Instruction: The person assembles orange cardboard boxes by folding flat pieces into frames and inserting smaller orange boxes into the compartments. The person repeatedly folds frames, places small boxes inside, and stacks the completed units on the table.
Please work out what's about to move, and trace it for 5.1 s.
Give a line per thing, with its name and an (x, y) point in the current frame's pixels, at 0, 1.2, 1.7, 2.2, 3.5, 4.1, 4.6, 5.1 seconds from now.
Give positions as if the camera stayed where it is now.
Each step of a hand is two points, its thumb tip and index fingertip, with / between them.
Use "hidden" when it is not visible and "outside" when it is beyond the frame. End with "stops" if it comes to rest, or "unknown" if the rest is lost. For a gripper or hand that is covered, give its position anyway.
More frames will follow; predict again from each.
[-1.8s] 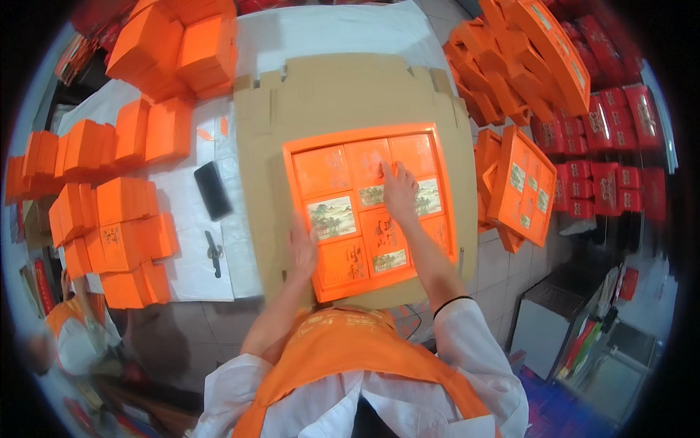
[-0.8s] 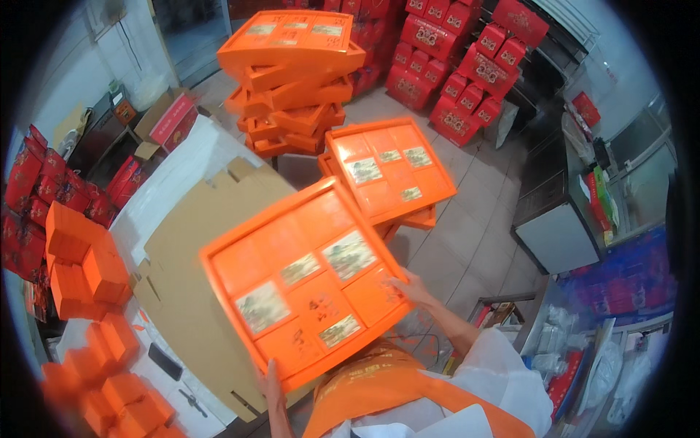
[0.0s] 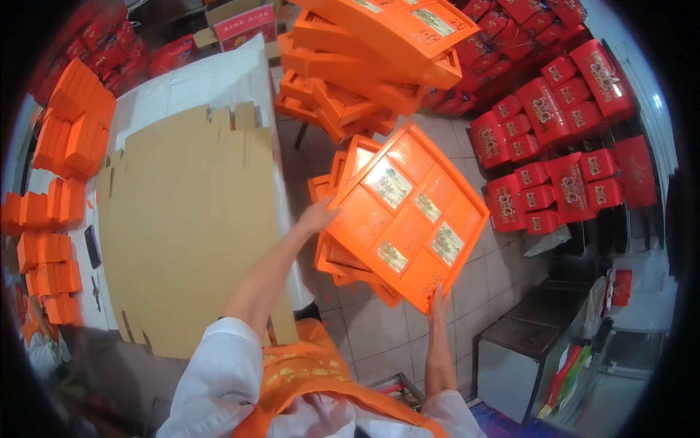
foldable orange and brown cardboard tray: (188, 230) (156, 240) (160, 245) (171, 263) (165, 267) (165, 271) (157, 270) (162, 277)
left hand: (342, 211)/(335, 196) (129, 290)/(124, 292) (114, 297)/(115, 295) (159, 308)/(147, 294) (156, 352)/(156, 336) (165, 336)/(156, 330) (164, 335)/(165, 322) (171, 339)/(171, 325)
right hand: (443, 286)/(444, 282) (282, 247)/(285, 246) (282, 247)/(287, 233) (246, 262)/(252, 248) (277, 328)/(260, 313) (265, 313)/(251, 305) (229, 318)/(209, 313) (229, 326)/(204, 320)

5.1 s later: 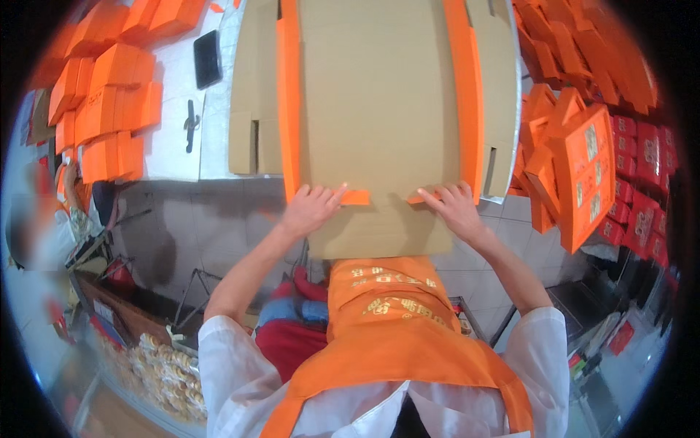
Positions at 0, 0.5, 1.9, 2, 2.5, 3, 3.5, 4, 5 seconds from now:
foldable orange and brown cardboard tray: (378, 115) (376, 115) (379, 122) (376, 122) (379, 110) (381, 100) (387, 93) (395, 87) (386, 92)
left hand: (333, 205)/(346, 185) (353, 215)/(371, 203) (299, 209)/(324, 202) (298, 209)/(324, 202) (292, 228)/(319, 213) (317, 190)/(300, 166) (316, 173)/(307, 154) (344, 197)/(346, 173) (316, 199)/(303, 179)
right hand: (444, 202)/(421, 188) (442, 204)/(426, 186) (445, 199)/(425, 179) (444, 199)/(424, 179) (445, 200)/(426, 179) (448, 174)/(434, 187) (446, 211)/(443, 178) (436, 215)/(427, 190) (451, 207)/(451, 196)

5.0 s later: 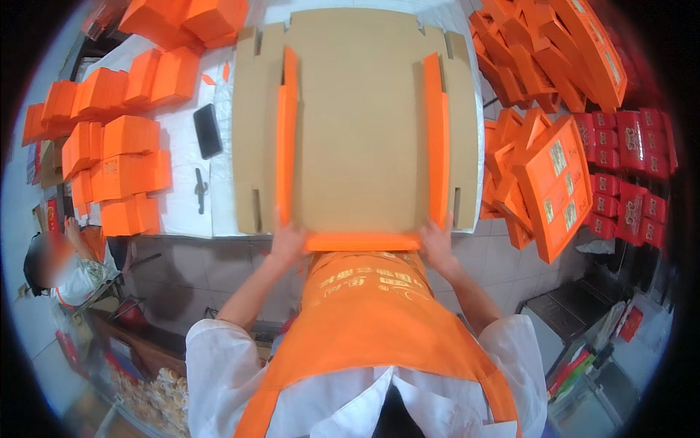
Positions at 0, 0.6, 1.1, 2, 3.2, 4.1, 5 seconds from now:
foldable orange and brown cardboard tray: (361, 153) (361, 168) (361, 184) (360, 195) (359, 187) (360, 185) (340, 156)
left hand: (312, 250)/(300, 234) (286, 148)/(269, 131) (286, 132)/(284, 124) (281, 131)/(270, 133) (290, 143)/(287, 128) (276, 131)/(277, 114) (284, 214)/(277, 203)
right hand: (425, 243)/(425, 234) (445, 137)/(459, 128) (428, 118)/(423, 118) (429, 110)/(425, 116) (424, 138)/(414, 115) (430, 118)/(426, 102) (429, 173)/(446, 159)

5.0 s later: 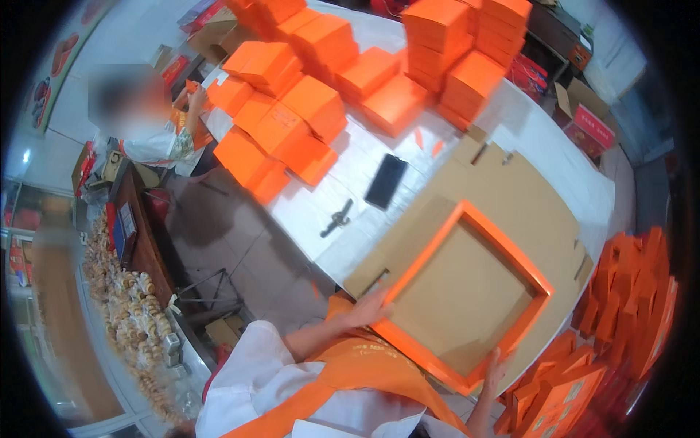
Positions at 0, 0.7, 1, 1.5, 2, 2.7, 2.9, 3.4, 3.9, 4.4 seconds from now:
small orange box with pale print: hidden hidden hidden (427, 198) (430, 296) (503, 313) (503, 311) (502, 292) (495, 294) (516, 296)
small orange box with dark print: hidden (323, 105) (322, 104) (361, 167) (411, 257) (431, 270) (425, 282) stops
left hand: (391, 305)/(391, 290) (275, 149)/(263, 133) (277, 153)/(264, 135) (305, 165)/(321, 132) (395, 243)/(407, 251) (415, 269)/(421, 267) (411, 279)/(415, 277) stops
right hand: (499, 351)/(515, 348) (327, 108)/(350, 120) (328, 105)/(348, 114) (369, 184)/(342, 168) (435, 306)/(432, 287) (438, 309)/(448, 299) (471, 326)/(491, 313) (481, 304)/(505, 278) (467, 300)/(499, 286) (507, 281)/(530, 280)

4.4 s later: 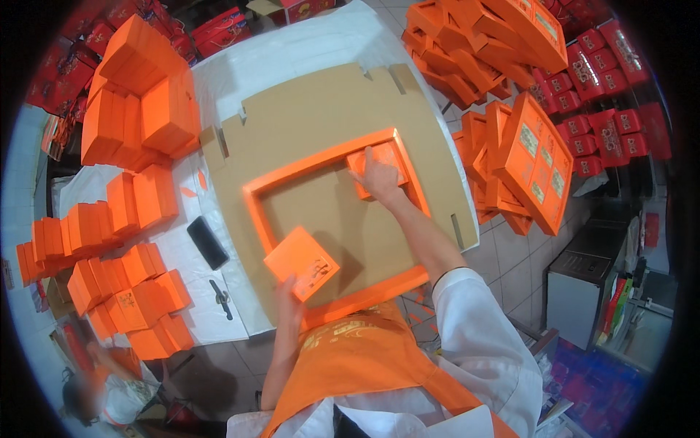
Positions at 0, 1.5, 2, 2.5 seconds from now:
small orange box with dark print: (302, 263) (386, 220) (407, 253) (403, 254)
left hand: (290, 274)/(291, 268) (387, 262)/(375, 250) (387, 259)/(379, 243) (379, 205)/(346, 180)
right hand: (353, 174)/(369, 148) (437, 225)/(448, 213) (431, 223)/(426, 217) (418, 231)/(431, 218)

